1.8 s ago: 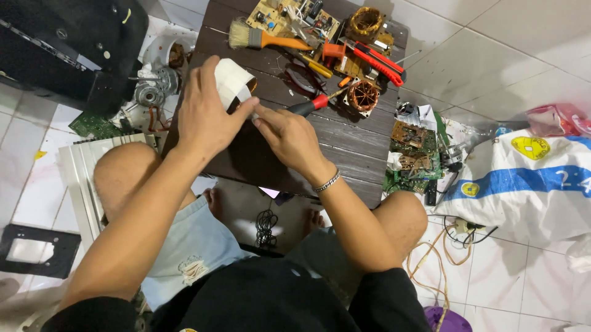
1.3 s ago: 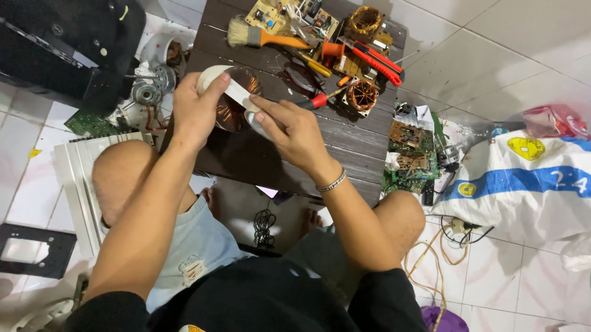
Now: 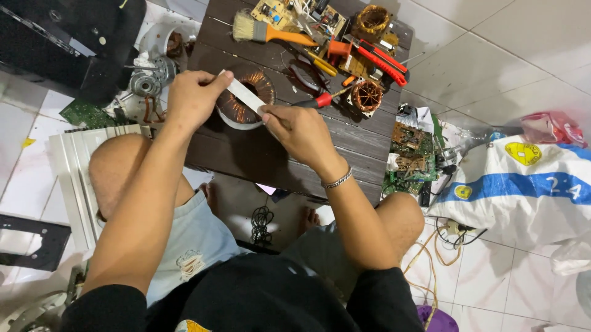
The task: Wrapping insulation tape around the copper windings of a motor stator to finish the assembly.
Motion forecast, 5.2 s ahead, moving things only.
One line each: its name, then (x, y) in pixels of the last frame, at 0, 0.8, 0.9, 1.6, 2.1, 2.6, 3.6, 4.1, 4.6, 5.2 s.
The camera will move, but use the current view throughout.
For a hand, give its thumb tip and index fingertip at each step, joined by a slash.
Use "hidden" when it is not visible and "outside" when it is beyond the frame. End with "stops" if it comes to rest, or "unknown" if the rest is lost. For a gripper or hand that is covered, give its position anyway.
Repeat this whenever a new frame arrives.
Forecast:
copper-wound stator with white tape: (245, 96) (245, 98) (245, 97) (246, 101) (245, 99) (242, 102) (248, 101) (250, 107) (243, 106) (239, 105)
roll of white masking tape: (280, 124) (278, 127) (279, 127) (282, 123) (277, 118) (270, 118) (283, 130) (294, 126) (287, 140) (285, 146)
left hand: (229, 79)/(218, 85) (237, 91)/(223, 73) (237, 91)/(221, 73) (238, 98)/(218, 80) (225, 90)/(214, 66) (240, 97)/(222, 67) (234, 92)/(222, 73) (263, 111)/(268, 105) (273, 114)/(264, 111) (272, 114)/(263, 115)
right hand: (266, 120)/(264, 113) (265, 119)/(266, 111) (265, 119)/(264, 111) (272, 119)/(278, 101) (268, 114)/(276, 101) (253, 113)/(263, 99) (276, 116)/(280, 108) (286, 100)/(290, 109) (281, 118)/(275, 116) (275, 125)/(277, 120)

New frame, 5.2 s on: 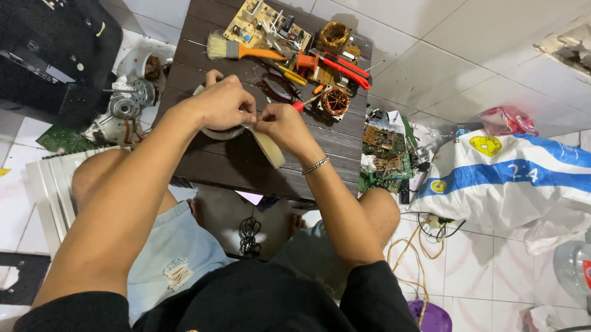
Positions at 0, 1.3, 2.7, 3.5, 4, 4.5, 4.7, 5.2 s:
copper-wound stator with white tape: (222, 111) (227, 112) (228, 114) (225, 112) (222, 99) (230, 113) stops
roll of white masking tape: (268, 147) (302, 154) stops
left hand: (254, 118)/(245, 120) (252, 107)/(255, 102) (220, 107)/(203, 94) (213, 108)/(195, 101) (218, 104)/(207, 78) (225, 107)/(221, 90) (200, 103)/(204, 91) (212, 101)/(212, 109)
right hand: (257, 128)/(258, 124) (254, 114)/(254, 110) (251, 120)/(258, 113) (239, 137)/(254, 115) (244, 136)/(250, 118) (237, 145)/(225, 125) (242, 141)/(244, 131) (242, 140)/(231, 123)

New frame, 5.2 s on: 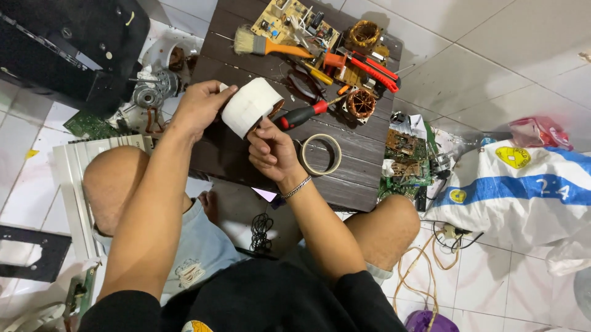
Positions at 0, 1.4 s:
right hand: (260, 133)/(250, 114) (235, 139)/(241, 139)

